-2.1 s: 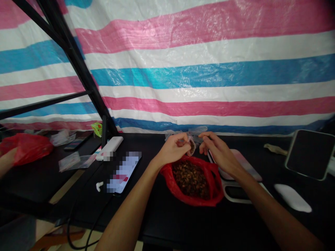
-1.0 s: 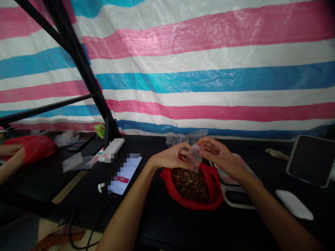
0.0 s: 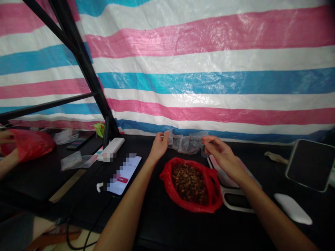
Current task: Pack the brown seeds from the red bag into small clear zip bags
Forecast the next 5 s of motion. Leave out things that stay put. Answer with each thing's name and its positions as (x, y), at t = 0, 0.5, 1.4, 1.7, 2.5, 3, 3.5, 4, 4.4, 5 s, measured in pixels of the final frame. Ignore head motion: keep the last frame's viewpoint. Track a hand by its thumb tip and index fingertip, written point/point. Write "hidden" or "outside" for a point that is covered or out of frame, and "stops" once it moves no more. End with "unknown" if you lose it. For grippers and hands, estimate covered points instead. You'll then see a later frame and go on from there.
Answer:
small clear zip bag: (199, 135) (199, 135) (199, 135) (199, 135) (199, 135) (199, 135) (199, 136) (190, 147) (167, 141) (176, 151)
red plastic bag of brown seeds: (191, 185) (191, 185) (189, 183) (191, 183) (186, 180) (184, 178) (181, 174) (184, 179) stops
left hand: (167, 131)/(167, 136) (162, 133)/(164, 135) (165, 182)/(171, 168) (167, 185)/(172, 173) (162, 179)/(166, 164) (166, 181)/(168, 164) (161, 162)/(168, 156) (192, 150)/(194, 146) (171, 142)/(166, 140) (180, 154)/(181, 156)
right hand: (204, 142)/(202, 140) (196, 161)/(192, 158) (199, 151)/(195, 150) (197, 151)/(193, 150) (191, 158)/(187, 158) (200, 151)/(196, 149) (207, 144)/(203, 137) (208, 160)/(198, 151) (207, 155)/(207, 147) (207, 162)/(201, 149)

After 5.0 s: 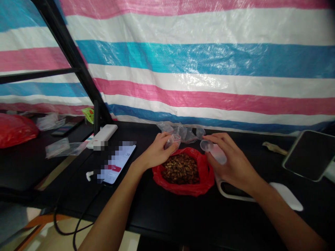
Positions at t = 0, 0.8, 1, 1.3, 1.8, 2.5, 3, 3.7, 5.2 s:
small clear zip bag: (173, 141) (172, 142) (171, 143) (170, 141) (177, 146) (183, 155) (176, 144) (171, 145) (171, 143)
small clear plastic scoop cup: (206, 146) (186, 162) (185, 163) (185, 161) (190, 149) (189, 155) (197, 149) hidden (187, 159)
left hand: (178, 144)/(178, 146) (175, 137)/(176, 146) (174, 135)/(177, 145) (174, 133)/(176, 141) (176, 152)/(182, 144) (194, 162)/(193, 149) (185, 147)/(181, 141) (174, 150)/(175, 145) (180, 147)/(178, 142)
right hand: (206, 153)/(200, 139) (188, 166)/(177, 150) (185, 167)/(176, 150) (183, 165)/(178, 149) (190, 156)/(193, 141) (196, 161)/(186, 148) (200, 156)/(195, 142) (197, 165)/(183, 156) (190, 162)/(187, 158)

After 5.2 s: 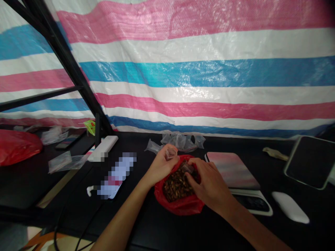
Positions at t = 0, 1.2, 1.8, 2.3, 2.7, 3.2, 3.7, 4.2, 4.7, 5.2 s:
small clear zip bag: (171, 153) (172, 156) (153, 147) (162, 194) (159, 199) (162, 186) (165, 181) (175, 160) (184, 168) (186, 169)
small clear plastic scoop cup: (187, 169) (195, 159) (190, 175) (189, 179) (191, 172) (191, 179) (187, 176) (193, 160) (189, 168) (191, 169)
left hand: (180, 157)/(177, 153) (183, 157)/(180, 154) (162, 144)/(157, 146) (172, 191)/(164, 189) (171, 190)/(162, 190) (173, 183)/(167, 181) (179, 182)/(174, 178) (178, 164)/(179, 158) (190, 171)/(189, 162) (192, 174)/(191, 162)
right hand: (190, 173)/(187, 168) (201, 165)/(195, 154) (199, 177)/(186, 171) (190, 184)/(184, 175) (193, 176)/(186, 169) (194, 181)/(183, 174) (189, 181)/(182, 172) (196, 167)/(194, 155) (193, 176)/(185, 164) (193, 174)/(190, 163)

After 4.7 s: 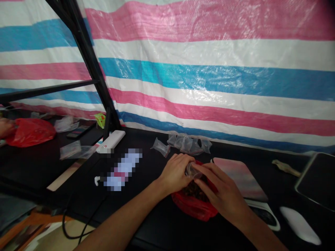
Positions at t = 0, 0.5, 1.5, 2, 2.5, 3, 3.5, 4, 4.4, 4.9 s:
small clear zip bag: (189, 169) (191, 171) (177, 159) (179, 157) (178, 155) (187, 165) (187, 164) (186, 162) (184, 168) (182, 171)
small clear plastic scoop cup: (195, 171) (196, 171) (199, 173) (192, 169) (189, 166) (194, 163) (199, 161) (193, 175) (195, 173) hidden
left hand: (196, 174)/(195, 164) (197, 177)/(197, 165) (179, 169)/(178, 161) (188, 163)/(184, 158) (187, 156)/(185, 156) (193, 170)/(191, 162) (198, 168)/(193, 162) (183, 165)/(189, 156) (179, 169)/(189, 160) (178, 173)/(193, 162)
right hand: (199, 178)/(192, 166) (199, 177)/(196, 166) (206, 178)/(198, 169) (198, 178)/(192, 168) (197, 174)/(196, 167) (202, 174)/(197, 163) (206, 170)/(205, 161) (199, 176)/(197, 167) (200, 177)/(195, 166) (206, 179)/(191, 166)

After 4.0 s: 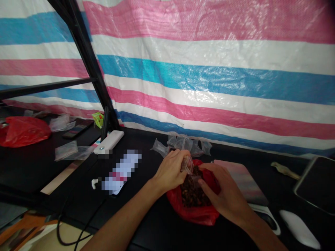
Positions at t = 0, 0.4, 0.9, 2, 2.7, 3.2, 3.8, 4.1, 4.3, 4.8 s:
small clear zip bag: (187, 165) (185, 171) (183, 174) (197, 179) (202, 170) (248, 166) (238, 175) stops
small clear plastic scoop cup: (196, 180) (197, 177) hidden hidden hidden (198, 173) stops
left hand: (184, 168)/(190, 158) (180, 172)/(191, 163) (179, 176)/(194, 165) (199, 187)/(207, 159) (204, 178)/(208, 158) (195, 171)/(196, 145) (171, 165)/(186, 158) (181, 158)/(186, 154) (181, 155)/(184, 151) (180, 153)/(183, 150)
right hand: (201, 180)/(199, 170) (202, 181)/(196, 169) (207, 182)/(193, 168) (210, 183)/(203, 179) (208, 177)/(210, 167) (243, 169)/(237, 157) (254, 167)/(247, 158) (246, 170)/(239, 161) (239, 174)/(236, 160) (235, 180)/(232, 160)

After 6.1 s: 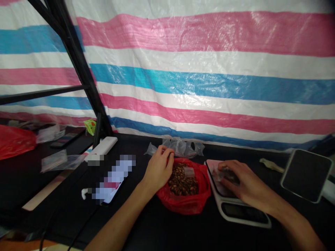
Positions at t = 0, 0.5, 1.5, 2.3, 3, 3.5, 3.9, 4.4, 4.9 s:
small clear zip bag: (226, 175) (224, 176) (224, 173) (209, 178) (226, 167) (227, 171) stops
left hand: (172, 153)/(175, 152) (170, 151)/(175, 152) (168, 162)/(164, 167) (168, 164)/(165, 169) (169, 163)/(165, 169) (169, 164)/(166, 169) stops
right hand: (222, 177)/(218, 170) (217, 180)/(210, 162) (220, 182)/(215, 161) (203, 181)/(195, 166) (220, 170)/(214, 156) (239, 165)/(232, 148) (240, 166)/(230, 151) (235, 174)/(223, 154) (226, 174)/(220, 154)

